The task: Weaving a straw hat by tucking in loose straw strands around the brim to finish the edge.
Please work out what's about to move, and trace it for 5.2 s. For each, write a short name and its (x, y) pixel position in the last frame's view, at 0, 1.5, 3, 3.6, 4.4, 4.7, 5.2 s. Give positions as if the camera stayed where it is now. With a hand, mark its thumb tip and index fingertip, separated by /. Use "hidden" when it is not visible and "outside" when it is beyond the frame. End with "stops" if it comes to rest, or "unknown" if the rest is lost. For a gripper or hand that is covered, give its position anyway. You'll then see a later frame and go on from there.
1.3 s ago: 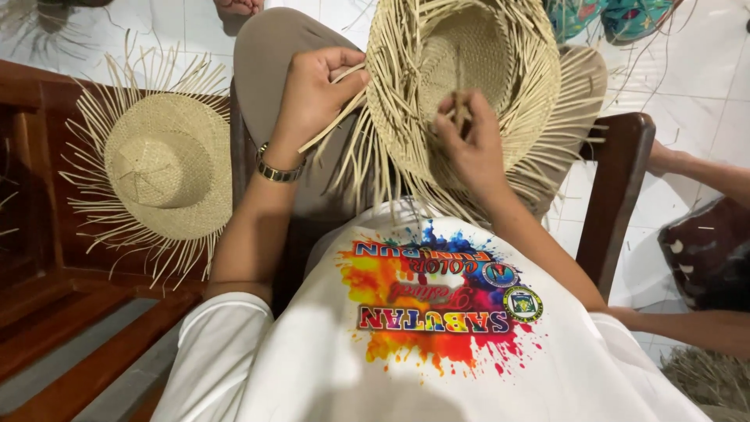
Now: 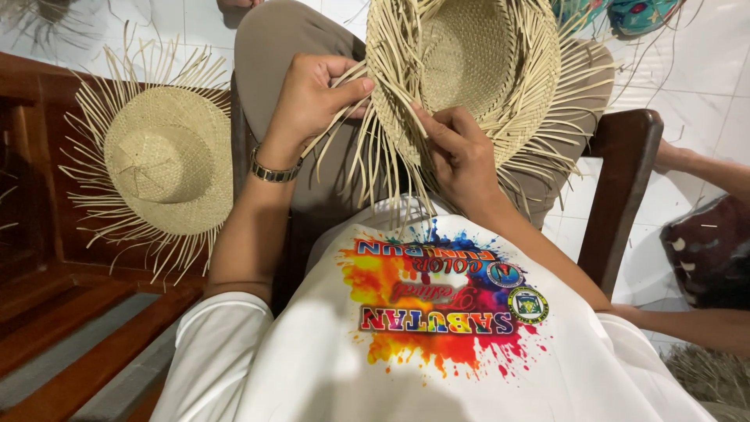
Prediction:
wooden-handled weaving needle: (412, 113) (403, 104) (400, 103) (392, 92) (397, 98) stops
left hand: (376, 82)/(371, 89) (374, 81)/(370, 86) (373, 78)/(367, 95) (371, 76)/(369, 92) (338, 76)/(339, 88) (354, 68)/(358, 71) (355, 68)/(357, 70)
right hand: (437, 136)/(416, 107) (429, 136)/(409, 103) (433, 136)/(402, 102) (407, 111)/(396, 103) (401, 110)/(395, 83) (405, 114)/(396, 90) (406, 115)/(397, 90)

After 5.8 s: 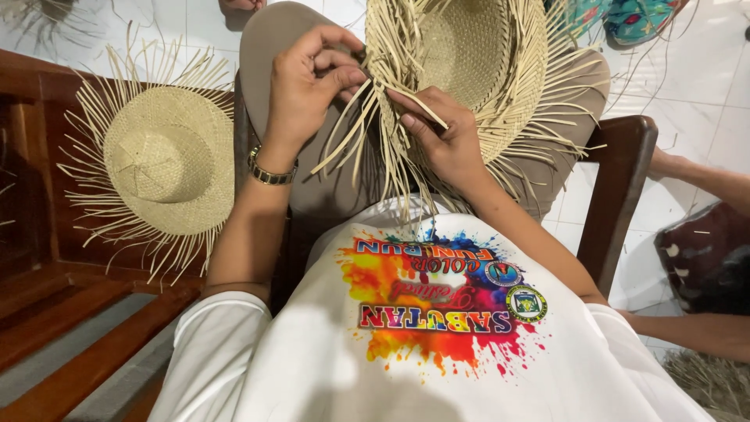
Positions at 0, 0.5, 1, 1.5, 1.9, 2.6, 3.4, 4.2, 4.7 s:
woven straw hat with fringed brim: (456, 68) (454, 70) (457, 72) (460, 70) (459, 72) (460, 76) (463, 74) (472, 84) (469, 78)
wooden-handled weaving needle: (395, 103) (396, 105) (401, 107) (414, 121) (431, 140) (454, 164) (439, 134) (453, 108) (433, 95)
left hand: (365, 67)/(360, 48) (343, 55)/(358, 61) (361, 89)/(347, 126) (378, 89)/(380, 90) (378, 89)/(378, 73) (380, 87)/(374, 68) (382, 88)/(387, 96) (379, 83)/(382, 74) (380, 98)/(377, 86)
right hand: (401, 116)/(392, 92) (399, 119)/(400, 91) (406, 117)/(432, 100) (427, 131)/(432, 118) (443, 151)/(433, 146) (465, 175)/(457, 168) (432, 152)/(431, 138) (419, 117)/(423, 118) (401, 101)/(411, 112)

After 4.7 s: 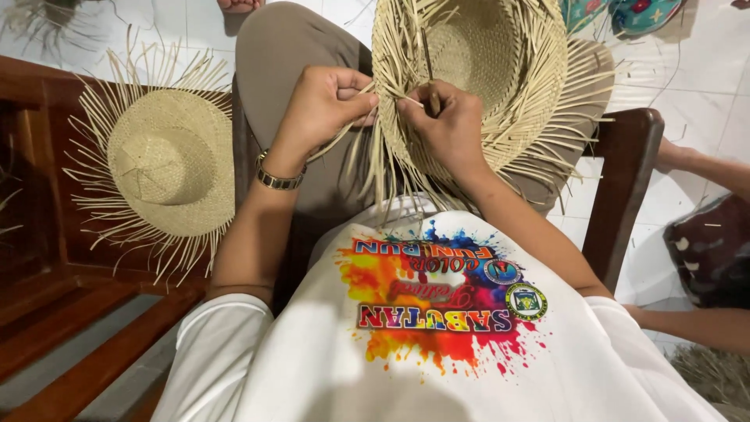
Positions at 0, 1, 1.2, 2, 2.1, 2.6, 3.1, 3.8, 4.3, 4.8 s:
wooden-handled weaving needle: (432, 94) (410, 108) (408, 110) (400, 101) (398, 101) (401, 103) (401, 103) (399, 100) stops
left hand: (378, 98)/(375, 86) (379, 87)/(378, 98) (379, 90)/(378, 98) (379, 86)/(371, 101) (381, 90)/(377, 97) (378, 88)/(372, 101) (380, 87)/(376, 97) (377, 84)/(375, 95) (374, 83)/(373, 97) (376, 83)/(365, 103)
right hand: (400, 101)/(410, 112) (440, 152)/(416, 107) (434, 149)/(415, 114) (426, 134)/(410, 109) (422, 133)/(406, 106) (456, 160)/(412, 108) (450, 150)/(411, 109) (443, 144)/(409, 107) (447, 151)/(408, 106) (430, 139)/(409, 99)

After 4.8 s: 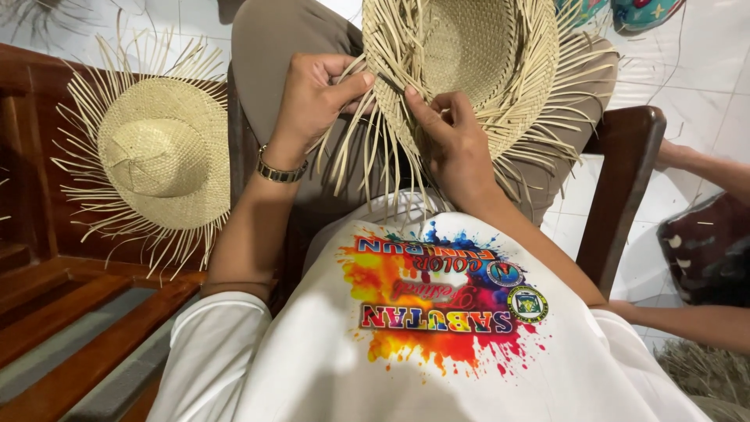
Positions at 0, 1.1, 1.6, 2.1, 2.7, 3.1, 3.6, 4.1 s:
right hand: (432, 133)/(412, 92) (444, 150)/(405, 101) (434, 137)/(407, 100) (436, 136)/(409, 103) (432, 140)/(406, 103) (450, 146)/(406, 102) (442, 139)/(405, 101) (432, 126)/(400, 97)

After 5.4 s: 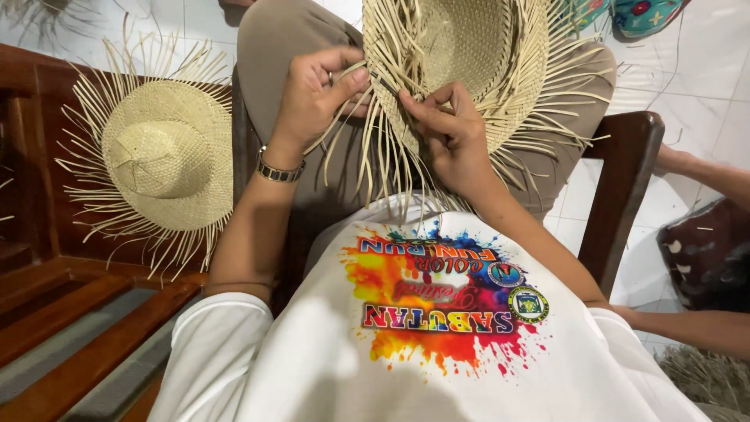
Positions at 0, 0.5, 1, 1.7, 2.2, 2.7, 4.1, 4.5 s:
wooden-handled weaving needle: (395, 91) (397, 92) (403, 94) (404, 101) (395, 106) (394, 106) (398, 110) (400, 110)
left hand: (365, 76)/(368, 58) (375, 79)/(373, 87) (379, 88)/(371, 101) (353, 81)/(352, 80) (363, 103)/(372, 105) (344, 82)/(346, 81) (360, 65)/(360, 72) (368, 70)/(361, 69)
right hand: (428, 126)/(402, 97) (416, 118)/(406, 88) (413, 107)/(406, 86) (411, 115)/(409, 101) (397, 121)/(403, 111) (395, 122)/(403, 114) (399, 124)/(408, 119) (402, 122)/(408, 117)

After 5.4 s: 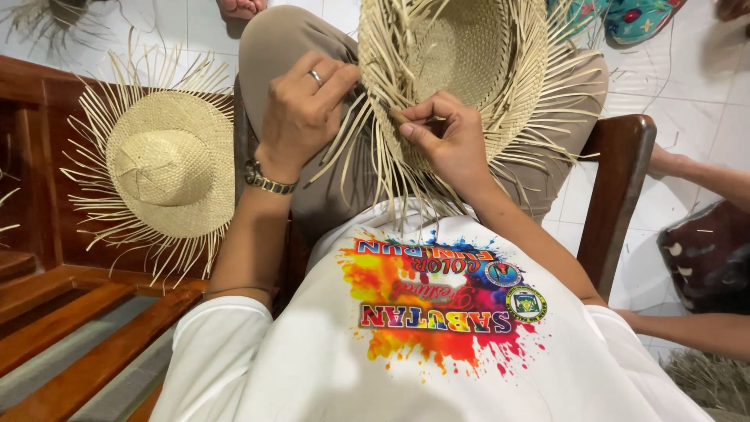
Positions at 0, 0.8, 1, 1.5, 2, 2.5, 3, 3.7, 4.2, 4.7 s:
wooden-handled weaving needle: (396, 116) (401, 113) (408, 118) (411, 120) (409, 121) (416, 124) (446, 142) (459, 163) (463, 168) (447, 110)
left hand: (330, 74)/(356, 72) (378, 89)/(380, 87) (376, 84)/(377, 85) (374, 81)/(380, 84) (363, 84)/(372, 92) (377, 89)/(375, 89) (378, 88)/(376, 83) (382, 92)/(376, 74) (372, 86)/(375, 78) (385, 93)/(378, 87)
right hand: (399, 125)/(404, 120) (410, 121)/(402, 117) (422, 124)/(408, 104) (429, 136)/(412, 115) (425, 145)/(411, 117) (440, 149)/(419, 120) (459, 165)/(450, 143) (469, 179)/(464, 158) (467, 184)/(462, 163) (425, 137)/(431, 127)

